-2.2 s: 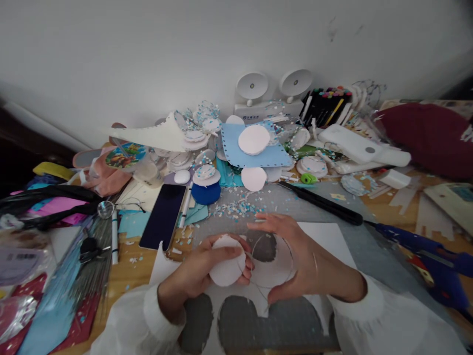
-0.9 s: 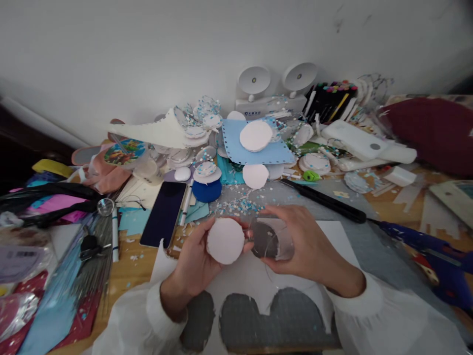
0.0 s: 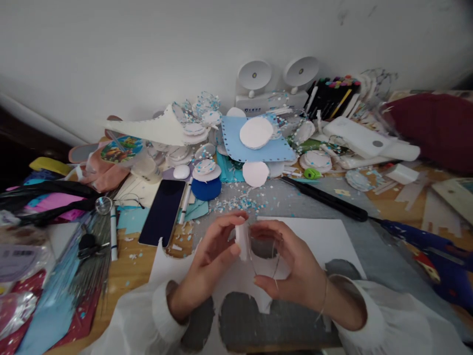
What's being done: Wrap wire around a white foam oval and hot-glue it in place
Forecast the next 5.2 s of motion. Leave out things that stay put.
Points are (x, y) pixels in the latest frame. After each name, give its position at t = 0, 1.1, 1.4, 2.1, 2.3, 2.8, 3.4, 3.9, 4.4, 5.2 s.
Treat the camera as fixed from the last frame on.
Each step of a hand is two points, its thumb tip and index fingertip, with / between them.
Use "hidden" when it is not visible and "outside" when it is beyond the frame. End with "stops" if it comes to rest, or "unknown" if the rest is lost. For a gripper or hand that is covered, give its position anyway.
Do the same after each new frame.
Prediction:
white foam oval: (242, 240) (250, 247) (242, 246) (237, 255) (236, 256) (240, 265) (253, 264) (257, 267) (259, 269) (239, 246)
thin coiled silver wire: (276, 260) (281, 265) (300, 246) (319, 234) (320, 237) (317, 243) (292, 264) (286, 282) (285, 284) (267, 270)
left hand: (238, 244)/(242, 223) (244, 260)/(248, 222) (226, 233)/(243, 216) (217, 238)/(245, 220) (216, 239)/(245, 222) (218, 246)/(253, 231) (240, 267)/(255, 230) (246, 282)/(258, 234) (253, 301)/(261, 237) (226, 253)/(235, 219)
right hand: (254, 280)/(256, 229) (262, 289)/(257, 228) (312, 239)/(268, 226) (331, 224)/(295, 231) (324, 223)/(306, 234) (331, 236)/(317, 246) (293, 276)/(281, 236) (259, 309)/(262, 226) (259, 315)/(261, 228) (269, 264)/(267, 249)

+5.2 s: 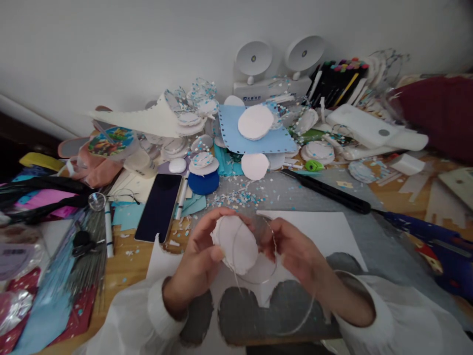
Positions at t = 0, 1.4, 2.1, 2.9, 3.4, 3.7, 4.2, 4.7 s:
white foam oval: (236, 244) (232, 241) (236, 245) (239, 263) (239, 255) (238, 239) (241, 266) (227, 250)
thin coiled silver wire: (266, 266) (258, 271) (257, 264) (260, 275) (266, 259) (300, 227) (284, 209) (293, 211)
left hand: (222, 251)/(232, 215) (214, 230)/(235, 214) (220, 227)/(242, 220) (219, 247)/(255, 230) (219, 236)/(251, 223) (221, 228)/(243, 211) (236, 302)/(251, 225) (224, 266)/(234, 214)
right hand: (268, 261)/(266, 245) (280, 269)/(276, 264) (274, 293)/(260, 291) (289, 294)/(277, 292) (287, 285)/(275, 284) (299, 229)/(295, 232) (275, 210)/(272, 208) (308, 202)/(305, 200)

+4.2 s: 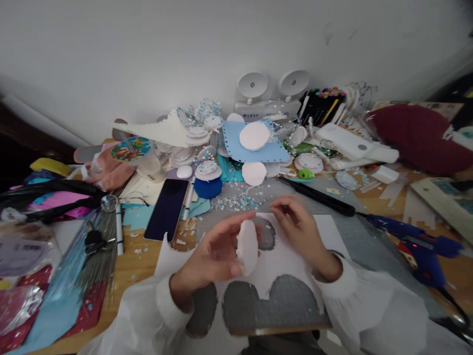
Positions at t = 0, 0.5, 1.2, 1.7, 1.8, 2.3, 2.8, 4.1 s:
white foam oval: (247, 248) (234, 238) (238, 242) (231, 239) (225, 237) (232, 242) (231, 242) (238, 246)
thin coiled silver wire: (281, 210) (289, 210) (269, 206) stops
black utility knife: (319, 196) (319, 196) (314, 193) (321, 195) (301, 207) (270, 250) stops
left hand: (244, 273)/(253, 217) (233, 248)/(239, 210) (239, 253)/(247, 217) (249, 253)/(236, 219) (247, 252)/(234, 217) (242, 254)/(235, 229) (241, 255)/(235, 228) (242, 260)/(241, 236)
right hand: (273, 210)/(270, 208) (300, 201)/(297, 199) (304, 192)/(301, 186) (307, 196)/(302, 182) (287, 213)/(285, 197) (252, 263)/(257, 245) (250, 261)/(256, 246) (250, 256)/(257, 241)

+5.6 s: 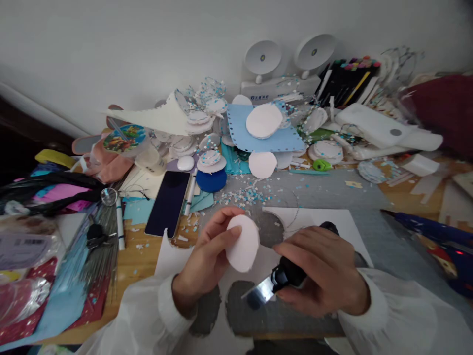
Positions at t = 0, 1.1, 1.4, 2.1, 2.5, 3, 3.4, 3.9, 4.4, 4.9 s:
white foam oval: (242, 243) (256, 245) (248, 256) (238, 244) (242, 245) (235, 241) (241, 241) (246, 245) stops
black utility knife: (291, 269) (286, 254) (288, 242) (273, 264) (267, 262) (269, 261) (268, 259) (269, 261) (268, 258) (267, 257)
left hand: (241, 228)/(240, 214) (277, 282)/(263, 214) (270, 282)/(257, 243) (244, 253)/(242, 237) (254, 251)/(245, 240) (260, 267)/(247, 237) (261, 271)/(249, 233) (257, 266)/(258, 241) (256, 260)/(258, 248) (258, 260)/(258, 245)
right hand: (281, 287)/(275, 253) (276, 266)/(267, 232) (274, 248)/(269, 222) (255, 282)/(258, 253) (248, 281)/(255, 256) (247, 275)/(255, 252) (249, 276)/(253, 251) (252, 280)/(252, 249) (248, 273)/(252, 249) (247, 271)/(252, 248)

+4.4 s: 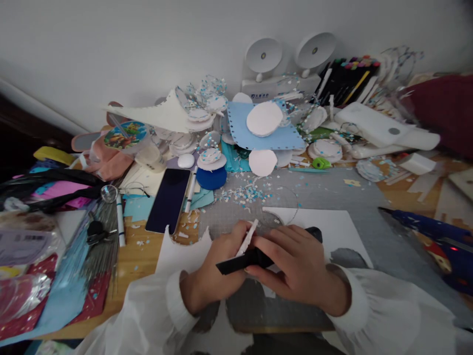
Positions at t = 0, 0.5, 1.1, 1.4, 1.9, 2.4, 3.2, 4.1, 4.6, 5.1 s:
black utility knife: (268, 253) (267, 252) (272, 248) (271, 250) (278, 245) (278, 250) (282, 268) (314, 234) (278, 250) (279, 251)
left hand: (256, 256)/(258, 244) (258, 256)/(258, 241) (257, 248)/(264, 244) (260, 251)/(271, 243) (258, 251)/(268, 255) (262, 250)/(269, 257) (247, 255)/(250, 233) (247, 252)/(250, 239) (257, 258)/(262, 245) unknown
right hand: (248, 268)/(252, 245) (247, 266)/(252, 244) (253, 259)/(259, 240) (251, 262)/(257, 244) (254, 252)/(262, 234) (252, 258)/(260, 240) (264, 258)/(261, 247) (292, 219)/(288, 216) (257, 259)/(267, 243) (256, 262)/(267, 244)

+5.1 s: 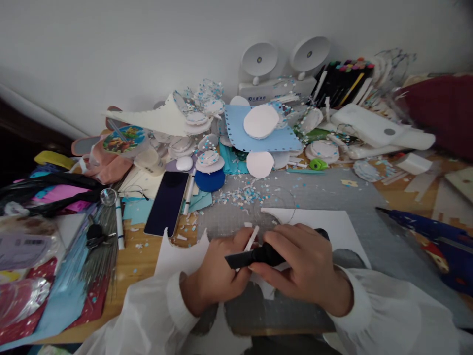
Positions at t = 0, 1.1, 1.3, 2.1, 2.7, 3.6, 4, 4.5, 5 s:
white foam oval: hidden (240, 249) (239, 247) (252, 242) (231, 241) (228, 232) (218, 235) (215, 234) (220, 245)
thin coiled silver wire: (275, 202) (275, 202) (275, 202) (275, 202) (275, 202) (283, 217) (278, 221) (265, 238) (270, 231)
black utility knife: (275, 252) (309, 212) (319, 197) (340, 200) stops
right hand: (253, 264)/(264, 246) (284, 212)/(293, 209) (302, 193)/(305, 191) (272, 227)/(274, 226) (269, 229)/(268, 221) (296, 218)/(282, 217) (279, 246)/(265, 242) (273, 270)/(257, 258) (254, 257)/(258, 214)

